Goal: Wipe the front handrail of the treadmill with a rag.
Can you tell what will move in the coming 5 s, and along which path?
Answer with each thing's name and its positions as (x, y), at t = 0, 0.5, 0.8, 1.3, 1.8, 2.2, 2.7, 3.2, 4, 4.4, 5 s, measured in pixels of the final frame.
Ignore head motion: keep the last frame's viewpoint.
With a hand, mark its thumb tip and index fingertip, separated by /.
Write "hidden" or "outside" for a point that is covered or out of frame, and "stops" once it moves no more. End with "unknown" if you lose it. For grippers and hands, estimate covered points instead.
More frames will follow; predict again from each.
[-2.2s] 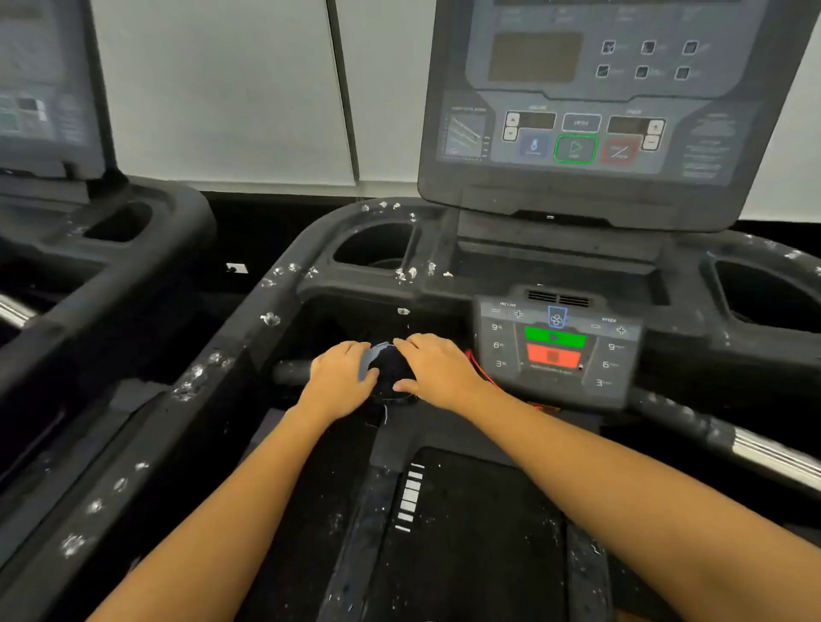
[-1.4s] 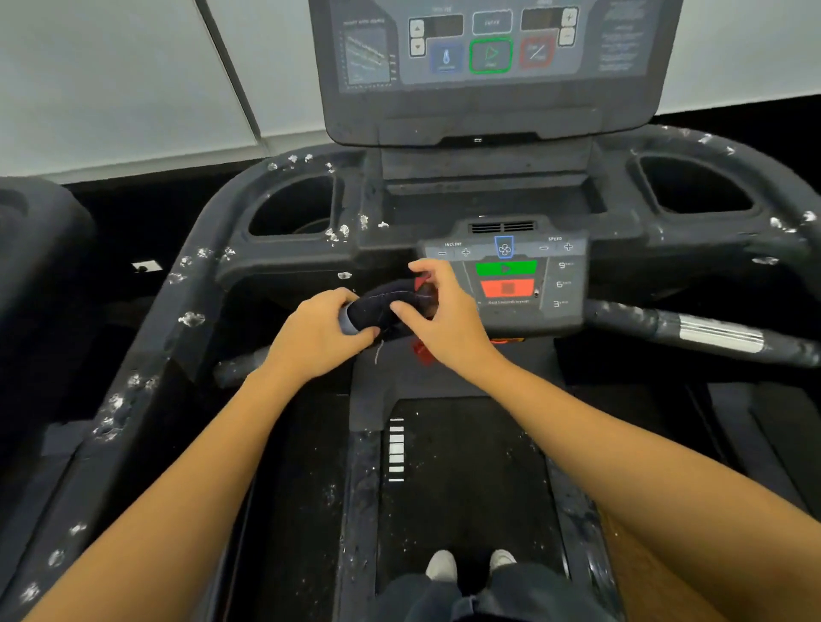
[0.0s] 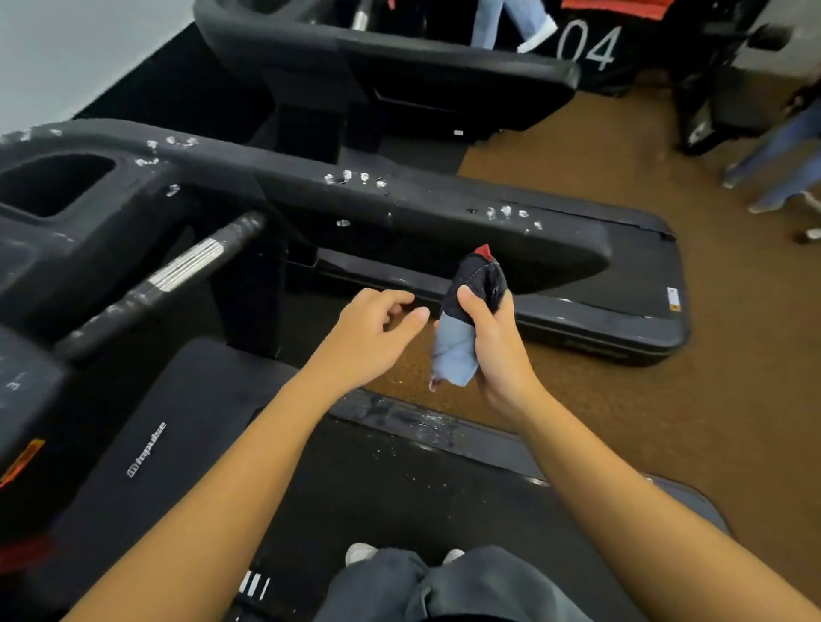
dark navy, light blue and red rag: (466, 314) (586, 278) (575, 246) (534, 239) (501, 225) (519, 225) (508, 224) (520, 229) (483, 245) (575, 253) (505, 237)
left hand: (423, 310)/(416, 290) (454, 262)/(441, 213) (447, 241)/(446, 182) (435, 231)/(440, 188) (433, 231)/(441, 189) (434, 231)/(442, 187) stops
right hand: (455, 289)/(472, 271) (578, 260)/(579, 258) (568, 226)/(579, 220) (526, 237)/(544, 211) (491, 215)/(510, 201) (509, 204)/(527, 204) (499, 207)/(516, 203) (501, 243)/(534, 210) (484, 288)/(483, 229) (581, 228)/(607, 222) (508, 206)/(523, 202)

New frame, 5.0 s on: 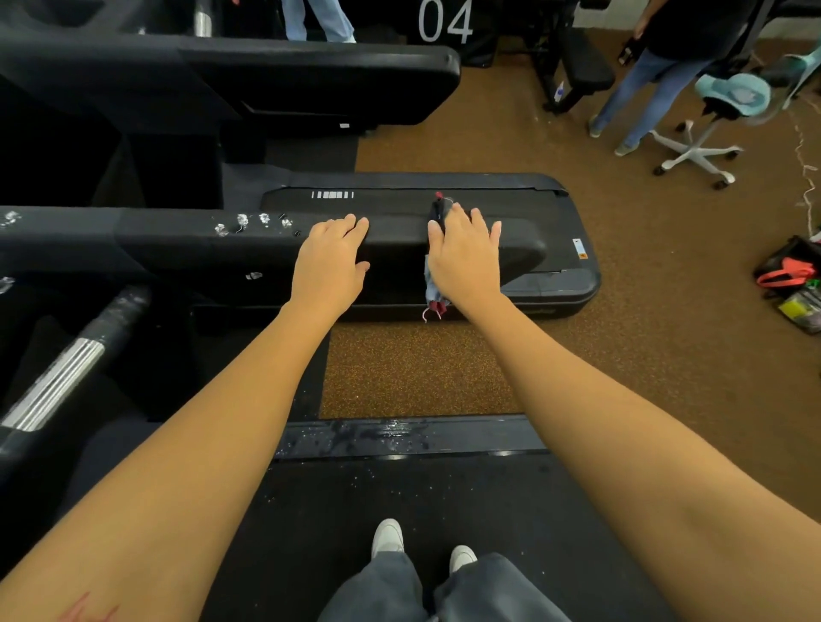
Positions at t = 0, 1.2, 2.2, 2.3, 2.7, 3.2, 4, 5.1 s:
dark navy, light blue and red rag: (440, 251) (327, 252) (335, 246) (343, 247) (336, 251) (321, 252) (329, 248) (272, 240)
left hand: (368, 257)/(361, 209) (350, 240)/(330, 203) (372, 238)/(342, 208) (388, 249)/(361, 211) (369, 227)/(341, 199) (346, 254)/(326, 212) (345, 232)/(328, 208) (266, 215)/(253, 214)
right hand: (437, 221)/(448, 210) (389, 223)/(396, 207) (395, 220)/(395, 206) (395, 217)/(394, 208) (394, 215)/(395, 207) (397, 207)/(394, 209) (394, 214)/(397, 204) (394, 222)/(399, 203)

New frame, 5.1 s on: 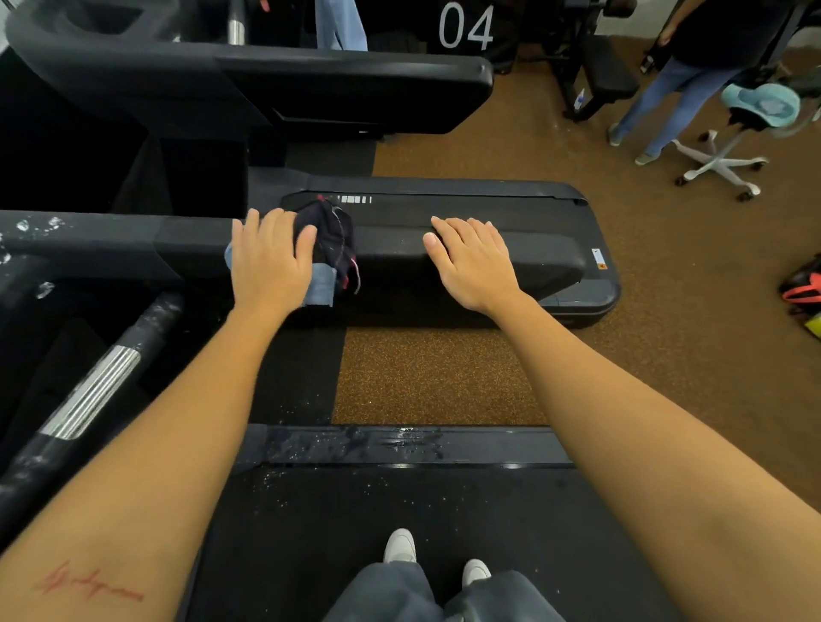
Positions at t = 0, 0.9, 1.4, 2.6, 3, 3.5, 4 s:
dark navy, light blue and red rag: (308, 250) (293, 252) (288, 267) (385, 266) (419, 242) (401, 237) (342, 247)
left hand: (305, 226)/(289, 224) (298, 234)/(273, 219) (298, 285)/(287, 223) (313, 267)/(318, 258) (284, 270)/(258, 219) (280, 267)/(258, 220) (278, 275)/(254, 222)
right hand: (433, 236)/(436, 216) (431, 237)/(437, 215) (432, 238)/(437, 215) (369, 267)/(386, 221) (409, 234)/(424, 215) (393, 236)/(406, 214) (336, 257)/(341, 218)

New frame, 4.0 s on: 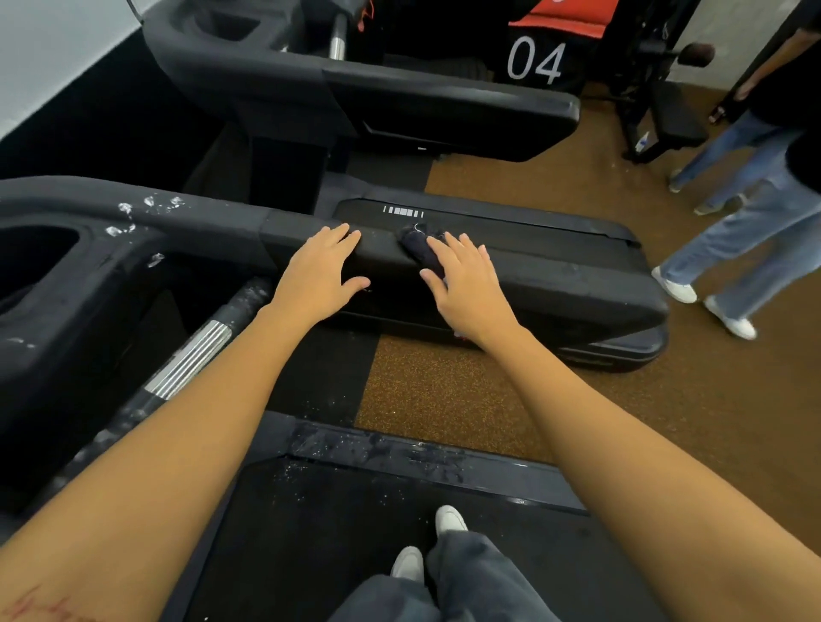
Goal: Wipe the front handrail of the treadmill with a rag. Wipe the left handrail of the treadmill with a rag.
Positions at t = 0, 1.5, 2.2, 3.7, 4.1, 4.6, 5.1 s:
dark navy, light blue and red rag: (431, 259) (347, 262) (327, 235) (267, 225) (298, 237) (222, 228) (267, 222)
left hand: (367, 276)/(353, 224) (250, 321)/(230, 296) (250, 320)/(230, 295) (250, 317)/(230, 292) (241, 292)/(224, 276) (241, 203)/(195, 186) (290, 210)/(272, 207)
right hand: (425, 267)/(434, 232) (369, 293)/(341, 265) (340, 259)/(321, 224) (245, 216)/(247, 211) (279, 236)/(268, 214) (250, 159)/(204, 194) (285, 162)/(289, 219)

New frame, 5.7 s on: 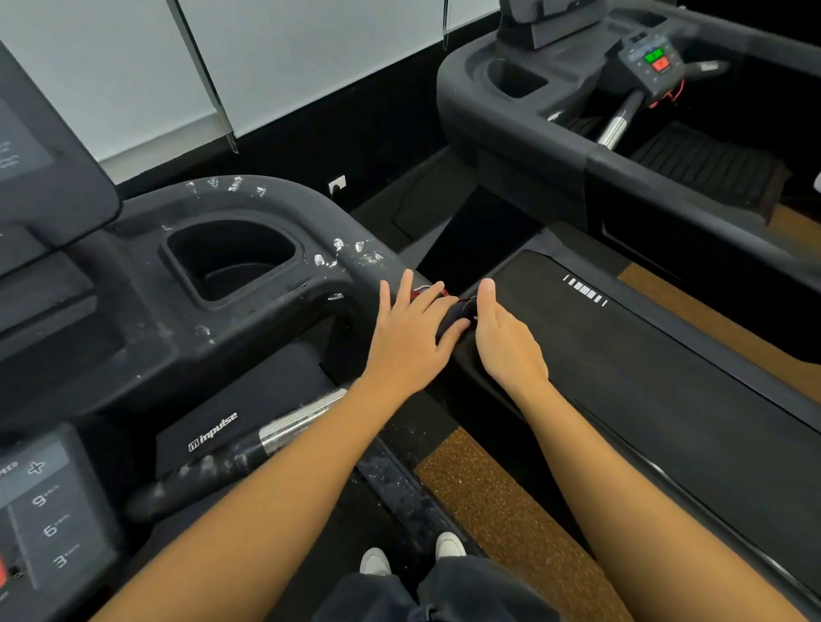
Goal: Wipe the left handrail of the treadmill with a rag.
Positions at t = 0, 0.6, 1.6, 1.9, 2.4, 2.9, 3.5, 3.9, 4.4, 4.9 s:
dark navy, light blue and red rag: (439, 315) (362, 252) (346, 267) (335, 262) (335, 271) (359, 272) (323, 344) (374, 396) (368, 391) (385, 384)
left hand: (464, 318)/(452, 298) (378, 243)/(359, 229) (362, 258)/(322, 248) (346, 244)/(305, 237) (348, 249)/(308, 240) (376, 253)/(354, 232) (318, 298)/(337, 288) (329, 362)/(363, 336) (262, 403)/(268, 392) (259, 405)/(267, 400)
right hand: (489, 280)/(465, 323) (477, 291)/(469, 320) (459, 298)/(459, 320) (456, 299)/(458, 321) (453, 300)/(457, 318) (455, 303)/(460, 328) (452, 299)/(444, 295) (344, 395)/(352, 329) (334, 403)/(344, 372) (353, 377)/(359, 374)

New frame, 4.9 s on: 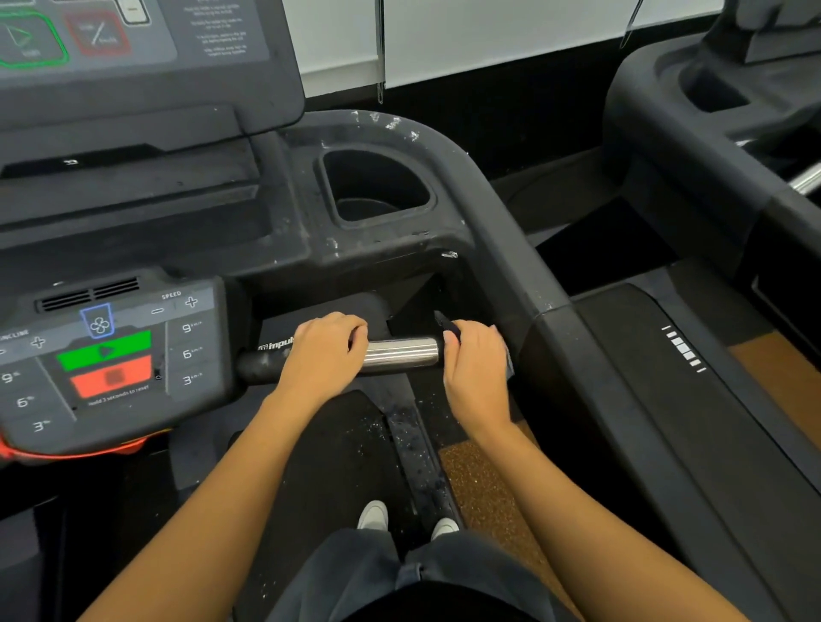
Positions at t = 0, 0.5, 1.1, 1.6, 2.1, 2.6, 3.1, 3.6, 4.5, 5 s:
dark navy, light blue and red rag: (472, 349) (455, 349) (466, 346) (359, 356) (346, 360) (326, 361) (430, 341) (444, 248) (406, 237) (410, 244)
left hand: (360, 323)/(364, 323) (352, 323)/(363, 306) (343, 320)/(359, 298) (216, 278)/(237, 244) (224, 284)/(245, 257) (226, 287)/(253, 266) (234, 291)/(258, 270) (299, 259)/(304, 236) (304, 264)/(286, 225) (312, 246)/(300, 216)
right hand: (448, 330)/(449, 332) (421, 318)/(423, 339) (436, 319)/(431, 331) (300, 320)/(315, 340) (302, 336)/(311, 353) (271, 349)/(281, 341) (411, 331)/(416, 328) (446, 204)/(446, 195) (378, 234)/(382, 219) (390, 228)/(390, 216)

